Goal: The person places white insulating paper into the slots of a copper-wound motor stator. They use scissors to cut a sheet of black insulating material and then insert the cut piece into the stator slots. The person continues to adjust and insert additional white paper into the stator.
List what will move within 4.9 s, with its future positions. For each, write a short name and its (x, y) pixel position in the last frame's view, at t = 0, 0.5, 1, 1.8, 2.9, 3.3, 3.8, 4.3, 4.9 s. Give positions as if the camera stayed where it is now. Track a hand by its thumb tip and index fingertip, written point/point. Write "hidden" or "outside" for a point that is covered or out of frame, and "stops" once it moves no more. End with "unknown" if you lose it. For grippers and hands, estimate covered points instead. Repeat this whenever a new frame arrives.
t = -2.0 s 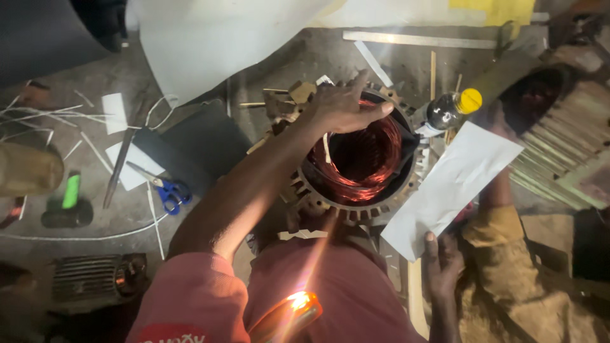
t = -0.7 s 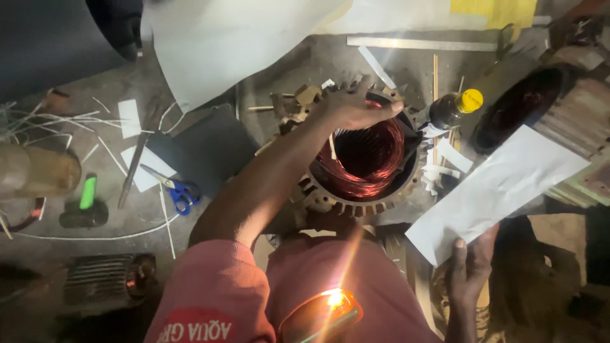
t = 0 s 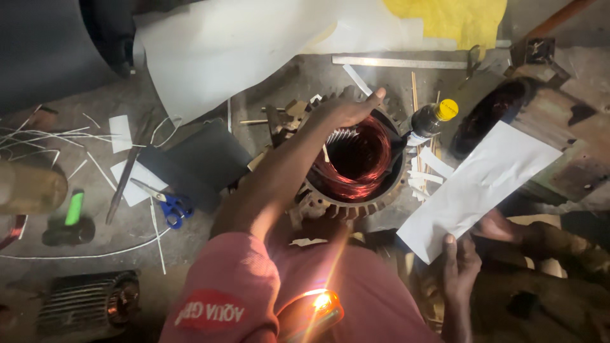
white insulating paper strip: (478, 191) (486, 213) (463, 240) (490, 157) (457, 178) (454, 185) (289, 114) (298, 122) (193, 161)
copper-wound motor stator: (351, 154) (352, 153) (357, 153) (344, 151) (337, 180) (322, 167) (322, 167) (322, 167) (317, 166)
left hand: (386, 92)/(349, 85) (388, 90)/(354, 84) (380, 84)/(353, 80) (278, 153)/(272, 144) (256, 164)/(259, 156) (267, 103)/(260, 89) (295, 70)/(289, 51) (293, 121)/(289, 110) (279, 114)/(276, 108)
right hand: (450, 237)/(447, 229) (455, 258)/(445, 263) (434, 283)/(425, 289) (468, 184)/(469, 192) (421, 215)/(422, 214) (405, 227)/(409, 226) (348, 132)/(357, 131) (311, 117)/(317, 110) (317, 138)/(315, 122)

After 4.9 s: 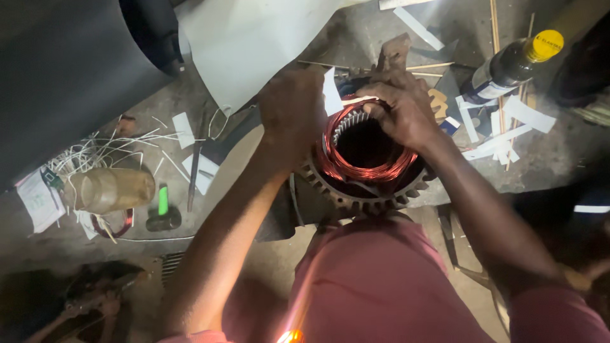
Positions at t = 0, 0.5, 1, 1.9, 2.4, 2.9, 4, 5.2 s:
white insulating paper strip: (240, 157) (251, 132) (258, 95) (239, 122) (280, 126) (345, 135) (325, 226) (322, 211)
copper-wound motor stator: (368, 143) (367, 150) (373, 140) (374, 141) (376, 131) (372, 134) (365, 137) (371, 140)
left hand: (318, 93)/(314, 86) (358, 82)/(360, 78) (379, 72)/(374, 83) (357, 135)/(355, 132) (341, 143)/(346, 135) (320, 135)/(341, 122) (313, 133)/(311, 135) (328, 112)/(319, 112)
right hand: (366, 110)/(361, 92) (380, 104)/(376, 89) (395, 155)/(419, 125) (388, 206)/(395, 198) (387, 187)/(395, 178) (375, 188)/(387, 179) (379, 159)/(391, 159) (454, 254)/(465, 220)

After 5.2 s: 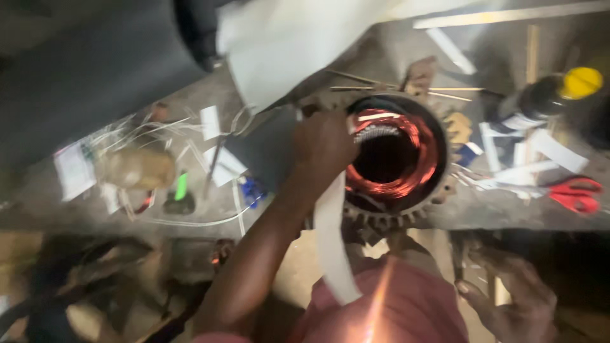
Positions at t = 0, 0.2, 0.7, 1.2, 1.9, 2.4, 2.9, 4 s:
white insulating paper strip: (330, 219) (329, 225) (319, 205) (349, 99) (303, 185) (302, 194) (300, 184) (313, 185)
left hand: (349, 125)/(341, 124) (340, 150)/(335, 143) (340, 141)/(332, 131) (299, 77)/(296, 55) (341, 144)/(345, 134) (348, 133)/(342, 129) (347, 125)/(351, 111) (369, 119)/(364, 107)
right hand: (457, 282)/(473, 250) (444, 300)/(459, 276) (407, 311)/(421, 294) (390, 201)/(420, 174) (411, 162)/(421, 145) (419, 167)/(427, 161) (413, 167)/(422, 160) (403, 168)/(413, 163)

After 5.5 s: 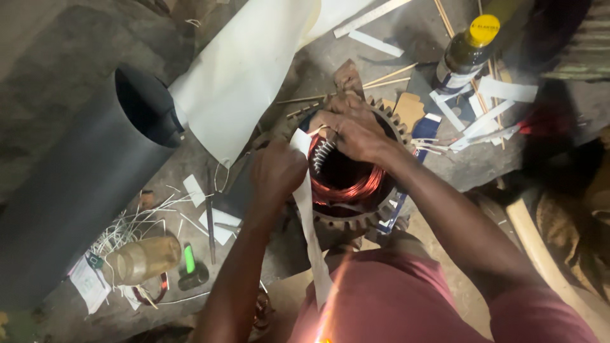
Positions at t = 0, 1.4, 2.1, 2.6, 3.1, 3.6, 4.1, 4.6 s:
white insulating paper strip: (307, 214) (296, 223) (293, 236) (302, 231) (292, 168) (275, 165) (281, 173) (287, 177)
left hand: (294, 156)/(291, 158) (316, 134)/(317, 140) (307, 160)/(303, 157) (297, 150)/(290, 150) (300, 127)/(289, 120) (292, 125)/(292, 109) (301, 134)/(297, 94) (315, 125)/(300, 103)
right hand: (333, 138)/(320, 121) (345, 129)/(336, 121) (331, 134)/(315, 125) (298, 133)/(289, 128) (381, 164)/(384, 156) (373, 179)/(376, 178) stops

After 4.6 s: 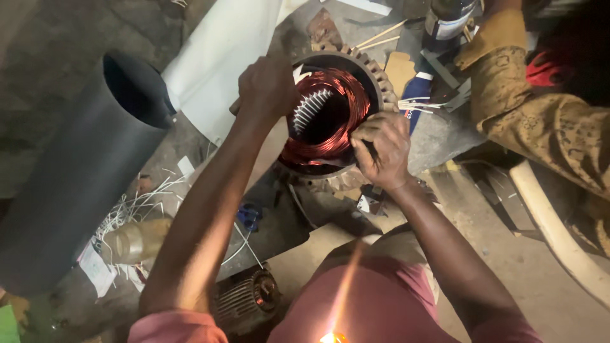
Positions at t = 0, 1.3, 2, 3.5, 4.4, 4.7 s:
white insulating paper strip: (273, 145) (306, 151) (347, 154) (342, 136) (343, 120) (368, 112)
copper-wound motor stator: (326, 116) (329, 118) (323, 108) (320, 109) (310, 113) (310, 113)
left hand: (298, 88)/(280, 65) (281, 107)/(273, 90) (294, 119)/(291, 120) (285, 110)/(283, 118) (291, 97)/(293, 94) (320, 74)/(320, 69)
right hand: (352, 138)/(357, 135) (307, 81)/(295, 57) (301, 92)/(290, 82) (292, 89)/(287, 81) (321, 72)/(311, 57) (353, 50)/(343, 40)

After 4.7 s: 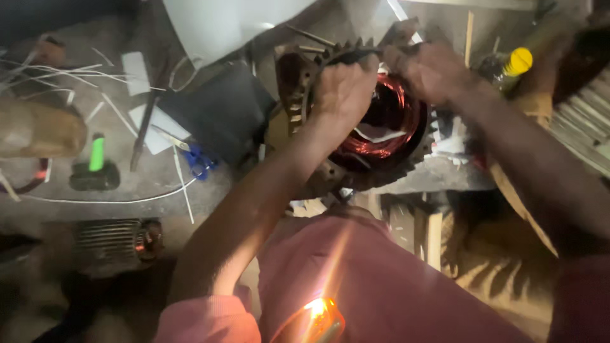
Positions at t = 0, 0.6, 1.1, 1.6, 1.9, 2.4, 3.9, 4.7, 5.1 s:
white insulating paper strip: (376, 131) (386, 151) (434, 105) (441, 95) (447, 95) (452, 90) (434, 83) (446, 93) (394, 143)
copper-wound motor stator: (367, 116) (367, 116) (367, 116) (367, 116) (367, 116) (367, 116) (359, 115) (345, 111) (357, 111)
left hand: (358, 73)/(359, 69) (404, 89)/(403, 89) (414, 79)/(408, 87) (418, 66)/(415, 72) (433, 67)/(435, 71) (430, 69)/(431, 72) (391, 45)/(379, 70) (427, 72)/(427, 68) (410, 88)/(411, 74)
right hand: (397, 73)/(393, 59) (441, 95)/(446, 90) (438, 101)/(443, 100) (451, 95)/(462, 97) (447, 87)/(456, 98) (442, 101)/(454, 114) (433, 101)/(460, 106) (438, 111)/(449, 92) (439, 93)/(452, 71)

